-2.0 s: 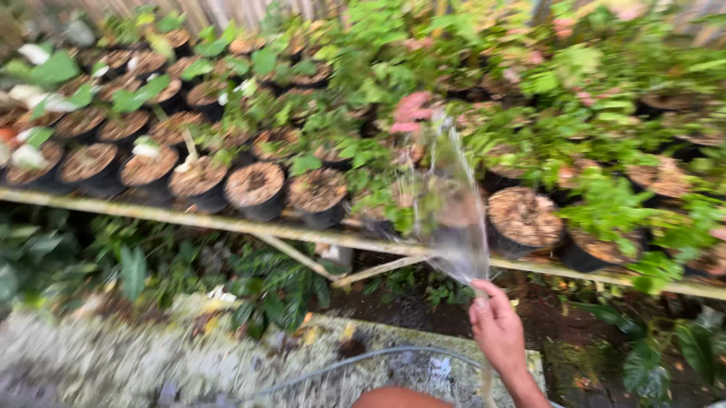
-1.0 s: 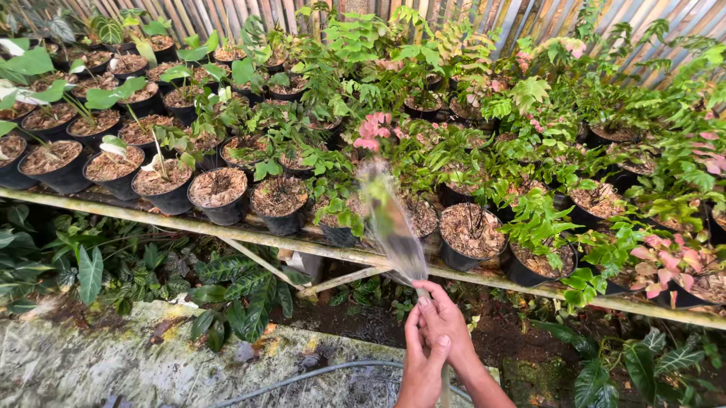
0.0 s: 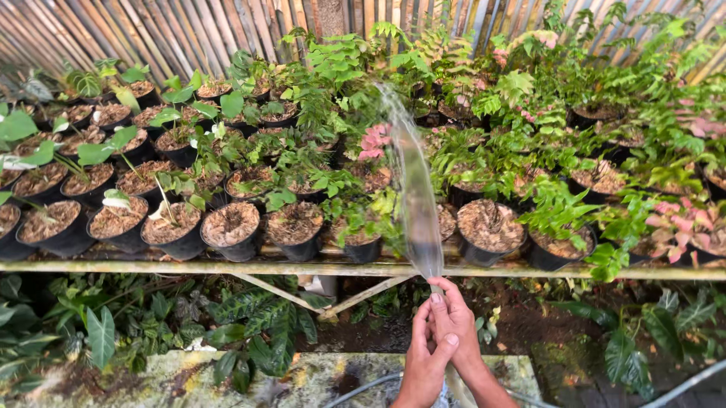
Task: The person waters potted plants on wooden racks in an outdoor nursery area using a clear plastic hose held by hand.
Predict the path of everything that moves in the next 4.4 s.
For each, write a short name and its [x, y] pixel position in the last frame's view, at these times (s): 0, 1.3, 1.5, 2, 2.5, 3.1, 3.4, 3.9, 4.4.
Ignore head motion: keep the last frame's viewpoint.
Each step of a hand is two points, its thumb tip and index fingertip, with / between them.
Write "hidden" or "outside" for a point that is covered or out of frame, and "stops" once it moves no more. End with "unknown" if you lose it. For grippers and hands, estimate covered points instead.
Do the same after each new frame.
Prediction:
clear plastic hose: [446, 377] [392, 384] [381, 378] [266, 377] [221, 373] [232, 369] [248, 380] [266, 402] [252, 405]
left hand: [454, 338]/[433, 303] [396, 338]/[382, 309] [386, 335]/[375, 309] [289, 337]/[299, 308] [235, 338]/[259, 307] [248, 330]/[264, 296] [261, 343]/[272, 303] [278, 364]/[285, 322] [270, 373]/[284, 330]
right hand: [433, 299]/[430, 283] [381, 306]/[380, 291] [373, 304]/[373, 290] [293, 300]/[303, 288] [273, 310]/[286, 301] [271, 292]/[279, 280] [276, 299]/[285, 286] [294, 319]/[300, 304] [284, 326]/[294, 312]

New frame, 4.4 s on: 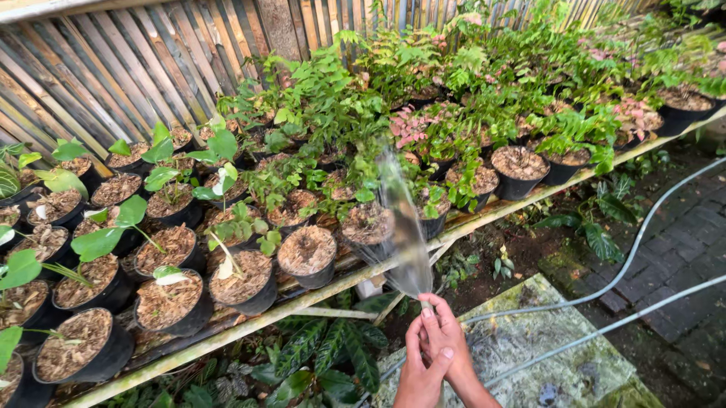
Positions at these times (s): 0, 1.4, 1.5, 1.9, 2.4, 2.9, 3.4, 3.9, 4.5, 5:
clear plastic hose: [444, 391] outside outside [390, 407] [392, 399] stops
left hand: [447, 352]/[423, 319] [390, 381]/[379, 342] [387, 377]/[375, 339] [384, 361]/[368, 325] [387, 354]/[370, 318] stops
right hand: [423, 314]/[420, 300] [374, 339]/[373, 323] [370, 337]/[368, 320] [365, 320]/[363, 306] stops

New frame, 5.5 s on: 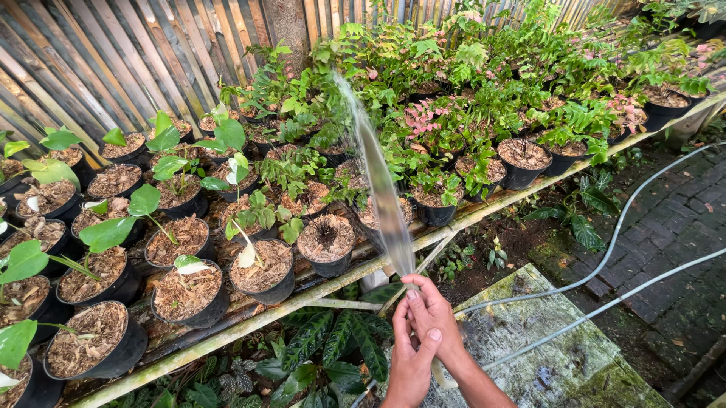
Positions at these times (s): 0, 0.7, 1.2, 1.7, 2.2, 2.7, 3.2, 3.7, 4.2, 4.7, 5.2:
clear plastic hose: [438, 372] [439, 371] [439, 371] [441, 376] [451, 389] [461, 400] [470, 401] [455, 400] [442, 393] [440, 385] [436, 385]
left hand: [436, 329]/[411, 297] [438, 330]/[412, 296] [437, 329]/[412, 296] [438, 333]/[415, 301] [458, 343]/[439, 312] [467, 353]/[446, 321] [485, 364]/[470, 326] [448, 352]/[428, 325] [436, 347]/[413, 319] [430, 340]/[406, 313] [422, 341]/[397, 314]
right hand: [409, 294]/[404, 280] [410, 293]/[405, 280] [410, 293]/[405, 279] [413, 298]/[409, 283] [439, 307]/[437, 293] [448, 317]/[447, 301] [473, 325]/[474, 309] [426, 322]/[422, 307] [413, 317]/[408, 302] [405, 309]/[400, 296] [395, 310]/[388, 296]

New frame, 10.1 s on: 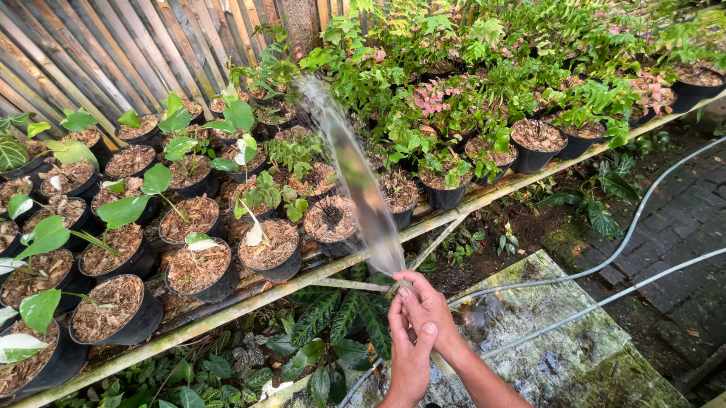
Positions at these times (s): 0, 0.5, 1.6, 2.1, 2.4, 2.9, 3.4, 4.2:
left hand: [430, 323]/[404, 294] [434, 326]/[411, 296] [414, 330]/[394, 311] [413, 325]/[391, 306] [414, 326]/[391, 306] [414, 323]/[390, 302] stops
right hand: [402, 291]/[396, 277] [409, 294]/[404, 280] [390, 309]/[381, 296] [388, 303]/[380, 290] [388, 303]/[380, 290] [388, 300]/[380, 287] stops

